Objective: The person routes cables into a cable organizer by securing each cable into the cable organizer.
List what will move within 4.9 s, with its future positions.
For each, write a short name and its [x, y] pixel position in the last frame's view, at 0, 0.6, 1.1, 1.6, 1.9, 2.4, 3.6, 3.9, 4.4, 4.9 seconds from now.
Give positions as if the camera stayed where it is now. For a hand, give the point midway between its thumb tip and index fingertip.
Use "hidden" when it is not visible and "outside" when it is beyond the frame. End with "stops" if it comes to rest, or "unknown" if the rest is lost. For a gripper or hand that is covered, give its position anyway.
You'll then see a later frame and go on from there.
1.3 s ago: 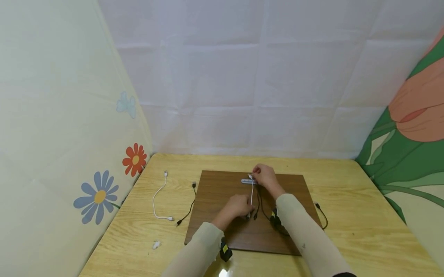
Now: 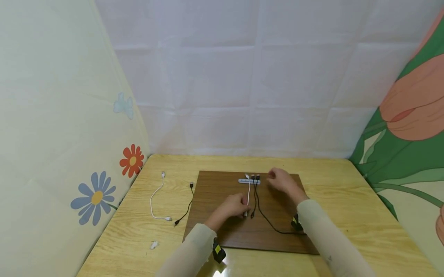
left hand: [250, 211] [247, 215] [244, 217] [235, 211] [227, 204] [217, 198] [195, 184] [194, 183] [193, 183] [191, 188]
right hand: [271, 177] [277, 185] [280, 192] stops

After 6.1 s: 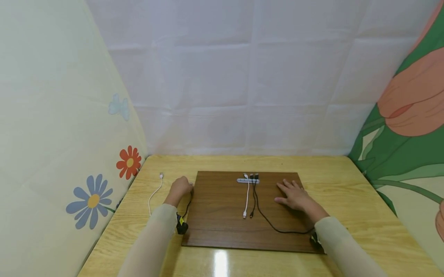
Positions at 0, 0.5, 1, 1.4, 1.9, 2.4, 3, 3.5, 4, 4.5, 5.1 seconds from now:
short black USB cable: [189, 203] [188, 202] [189, 202] [189, 196] [188, 192] [193, 185] [197, 185] [202, 186] [211, 185] [222, 186] [238, 183]
left hand: [189, 189] [189, 188] [190, 186] [194, 178] [196, 172] [199, 166] [208, 163] [215, 164] [223, 165] [230, 165] [239, 163]

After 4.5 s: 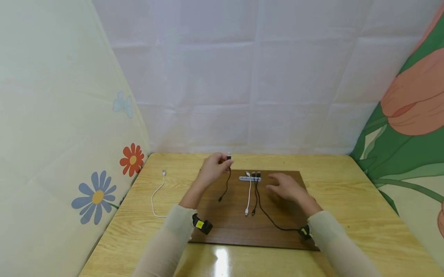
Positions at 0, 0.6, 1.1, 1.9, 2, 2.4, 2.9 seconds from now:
short black USB cable: [228, 178] [238, 176] [241, 175] [240, 180] [240, 180] [239, 184] hidden
left hand: [233, 163] [241, 161] [243, 160] [239, 160] [239, 160] [239, 164] unknown
right hand: [270, 182] [248, 182] [241, 185] [241, 191] [242, 192] [242, 195] unknown

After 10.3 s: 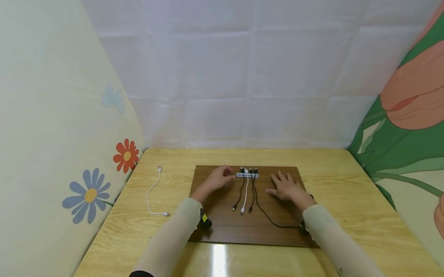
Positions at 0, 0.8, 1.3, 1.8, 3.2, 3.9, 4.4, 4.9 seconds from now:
longer white USB cable: [147, 195] [147, 195] [147, 195] [147, 195] [147, 195] [147, 195] [162, 170] [163, 170]
left hand: [236, 175] [216, 168] [199, 166] [185, 167] [160, 172] stops

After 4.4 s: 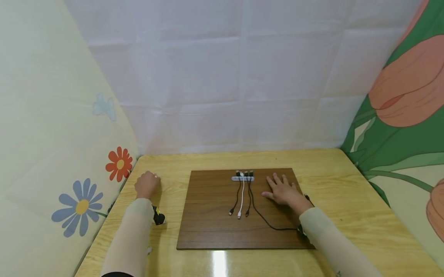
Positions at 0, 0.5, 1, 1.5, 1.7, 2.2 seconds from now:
longer white USB cable: [156, 177] [157, 177] [158, 172] [150, 191] [152, 184] hidden
left hand: [154, 181] [155, 182] [157, 177] [162, 164] [163, 159] unknown

